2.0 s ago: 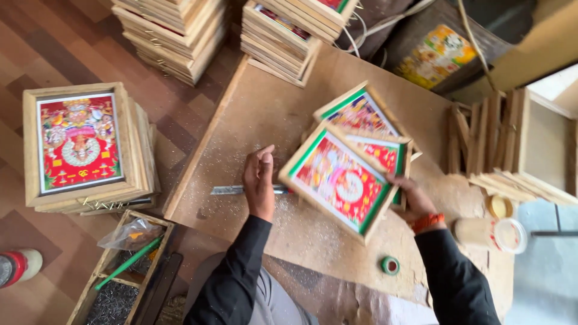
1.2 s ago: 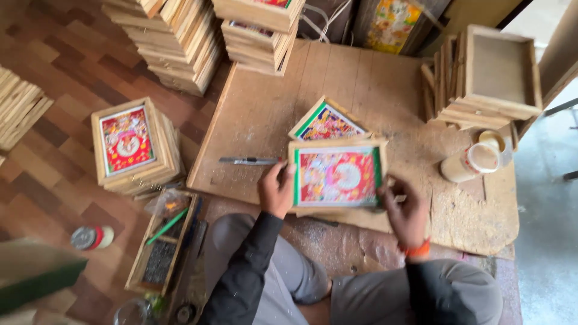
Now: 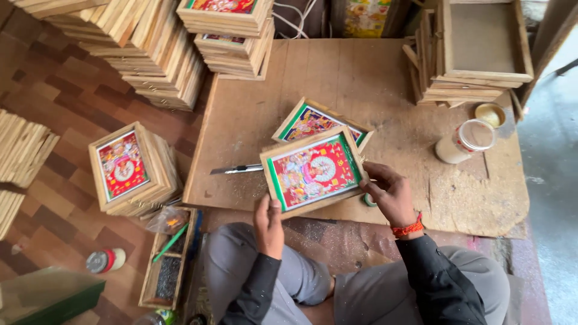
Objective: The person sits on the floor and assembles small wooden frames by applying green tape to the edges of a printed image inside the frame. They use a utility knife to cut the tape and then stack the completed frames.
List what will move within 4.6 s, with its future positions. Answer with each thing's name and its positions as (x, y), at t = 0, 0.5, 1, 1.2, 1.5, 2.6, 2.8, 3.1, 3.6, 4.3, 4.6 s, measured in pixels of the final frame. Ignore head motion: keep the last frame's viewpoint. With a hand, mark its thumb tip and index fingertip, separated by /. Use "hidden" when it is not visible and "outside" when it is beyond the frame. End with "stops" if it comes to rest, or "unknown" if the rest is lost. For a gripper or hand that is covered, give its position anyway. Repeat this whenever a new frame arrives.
stack of green-taped wooden picture frames: (314, 172) (324, 130) (321, 156) (319, 151) (315, 146) (334, 146) (336, 145) (338, 147) (299, 147) outside outside
left hand: (277, 199)/(274, 189) (276, 130)/(278, 127) (275, 162)/(273, 154) (275, 143)/(273, 136) (273, 127)/(278, 124) (304, 180)/(290, 127) (302, 187)/(295, 131) (302, 184)/(298, 134) (280, 200)/(282, 172) (203, 3)/(212, 16) (210, 123)/(193, 113)
right hand: (363, 182)/(366, 162) (357, 169)/(364, 152) (359, 176)/(373, 156) (344, 184)/(367, 152) (345, 198)/(357, 174) (364, 179)/(381, 134) (362, 181)/(370, 140) (370, 182)/(382, 134) (416, 125)/(394, 115) (368, 153)/(369, 140) (376, 152)/(377, 140)

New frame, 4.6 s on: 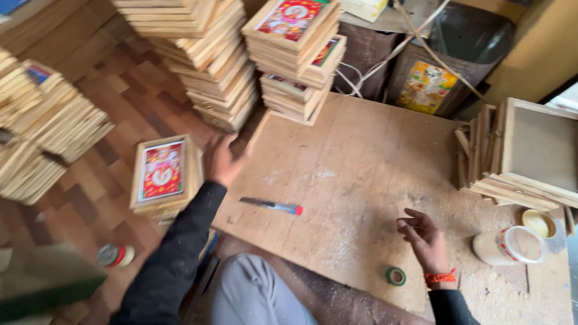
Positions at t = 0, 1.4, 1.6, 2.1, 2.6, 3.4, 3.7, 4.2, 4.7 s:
wooden frame with red picture: (163, 172) (163, 172) (163, 172) (161, 170) (344, 247) (341, 258) (341, 258) (339, 257) (335, 251)
roll of green tape: (396, 275) (396, 275) (396, 275) (396, 275) (406, 284) (399, 288) (401, 306) hidden hidden
left hand: (248, 150)/(236, 137) (218, 236)/(216, 231) (215, 191)/(201, 179) (197, 185)/(191, 178) (316, 286)/(321, 275) (377, 297)/(375, 292) (377, 242)/(369, 241) (374, 238)/(371, 238) (364, 231)/(364, 226)
right hand: (403, 223)/(406, 210) (451, 271)/(460, 255) (470, 264)/(479, 250) (410, 274)/(415, 260) (401, 281)/(404, 274) (390, 303)/(397, 297) (387, 312)/(393, 307) (386, 318)/(385, 290) (385, 299)/(383, 273)

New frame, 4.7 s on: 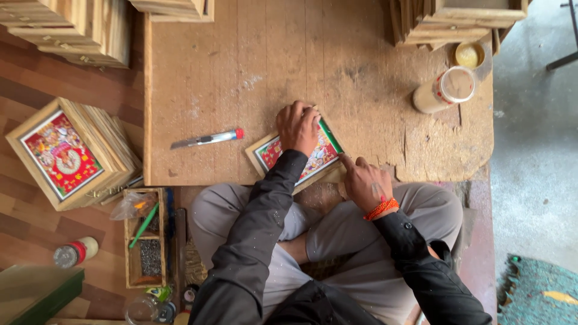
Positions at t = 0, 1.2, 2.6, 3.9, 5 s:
wooden frame with red picture: (294, 150) (294, 153) (290, 148) (288, 149) (291, 134)
roll of green tape: hidden (340, 154) (343, 161) (346, 163) (358, 146)
utility knife with red end: (208, 139) (208, 139) (273, 105) (245, 93) (232, 101)
left hand: (315, 120)/(314, 116) (302, 132)/(315, 130) (277, 124)/(269, 112) (241, 108)/(243, 93) (257, 144)/(250, 122)
right hand: (349, 172)/(342, 151) (340, 159)/(336, 139) (339, 160)/(335, 136) (338, 164)/(334, 137) (356, 139)/(359, 123)

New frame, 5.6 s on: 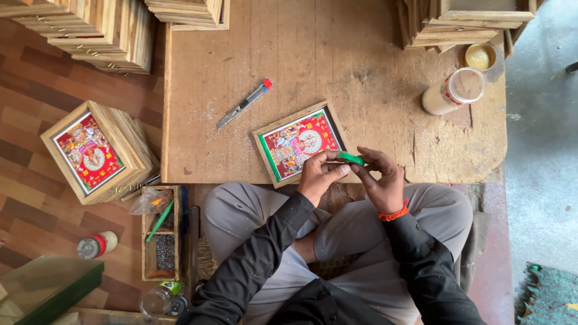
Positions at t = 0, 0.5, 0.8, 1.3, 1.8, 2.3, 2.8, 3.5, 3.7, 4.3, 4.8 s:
roll of green tape: (354, 160) (357, 173) (356, 170) (353, 166) (351, 162) (351, 161) (350, 156) (352, 160) (351, 161) stops
utility knife with red end: (245, 104) (245, 104) (245, 104) (245, 104) (245, 104) (245, 104) (245, 104) (254, 101) (278, 85) (340, 120) (324, 127)
left hand: (345, 168)/(344, 157) (323, 114)/(320, 114) (324, 114)/(320, 115) (326, 115)/(323, 111) (329, 152)/(342, 153) (312, 123)/(327, 110) (326, 141)/(342, 137) (251, 110)/(245, 99) (280, 101)/(268, 93) (346, 131)/(338, 115) (332, 133)/(321, 118)
right hand: (354, 166)/(360, 148) (351, 170)/(354, 165) (351, 175)/(347, 155) (350, 171)/(345, 151) (348, 167)/(349, 144) (350, 167)/(349, 144) (350, 163)/(349, 141) (349, 164)/(349, 143) (348, 164)/(348, 143) stops

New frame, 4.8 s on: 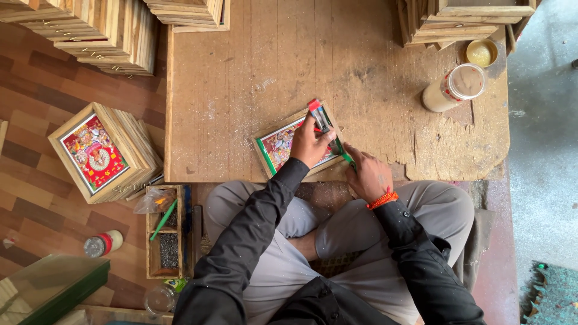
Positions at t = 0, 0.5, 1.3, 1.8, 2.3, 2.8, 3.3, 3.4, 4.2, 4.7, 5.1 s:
wooden frame with red picture: (298, 144) (299, 144) (301, 145) (302, 141) outside outside hidden hidden hidden hidden hidden
wooden frame with red picture: (93, 152) (93, 152) (93, 152) (93, 152) (93, 152) (93, 152) (112, 145) (115, 131) (312, 128) (307, 148) (307, 148)
roll of green tape: (350, 162) (350, 160) (351, 170) (357, 162) (374, 147) (371, 149) (375, 147) (373, 148) (390, 144) (356, 163) (357, 175)
utility knife with red end: (325, 125) (323, 125) (244, 104) stops
left hand: (333, 132)/(323, 117) (334, 130)/(324, 117) (315, 149)/(323, 143) (316, 176)/(317, 160) (251, 67)/(254, 48) (201, 32)/(184, 11) (160, 145)/(142, 140) (162, 137)/(147, 131) (284, 158)/(286, 148) (345, 169)/(347, 161) (339, 134)/(331, 133)
right hand: (352, 171)/(345, 142) (353, 175)/(346, 142) (349, 178)/(349, 141) (353, 169)/(352, 138) (370, 143)/(384, 119) (367, 146)/(381, 119) (369, 145)/(381, 120) (369, 145)/(381, 121) (392, 138)/(409, 122) (350, 165)/(373, 136) (351, 174)/(353, 171)

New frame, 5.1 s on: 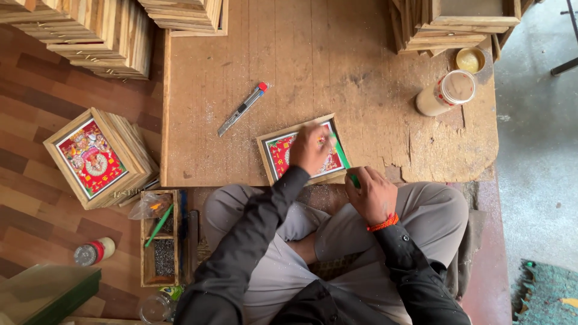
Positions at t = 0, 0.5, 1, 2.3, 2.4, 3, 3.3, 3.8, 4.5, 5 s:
wooden frame with red picture: (303, 152) (302, 153) (303, 153) (296, 154) (298, 158) (301, 153) (299, 153) (295, 153) (296, 153) (321, 126)
roll of green tape: (353, 178) hidden hidden (345, 164) (346, 165) (348, 162) (347, 165) (347, 169) (347, 171) (377, 143)
utility knife with red end: (242, 108) (242, 108) (242, 108) (242, 108) (242, 108) (249, 100) (277, 90) (333, 130) (255, 105) (258, 103)
left hand: (334, 138)/(327, 137) (330, 127)/(327, 127) (332, 126)/(327, 128) (317, 157)/(336, 156) (312, 143)/(329, 141) (251, 104)/(244, 89) (278, 103)/(267, 97) (337, 126)/(325, 122) (256, 111)/(253, 101) (297, 134)/(305, 117)
right hand: (347, 177)/(350, 174) (349, 187)/(346, 167) (351, 181)/(346, 165) (347, 173)/(345, 149) (348, 173)/(346, 149) (348, 171)/(347, 146) (347, 172)/(345, 148) (345, 174)/(343, 149) (346, 179)/(344, 148) (365, 132)/(384, 112)

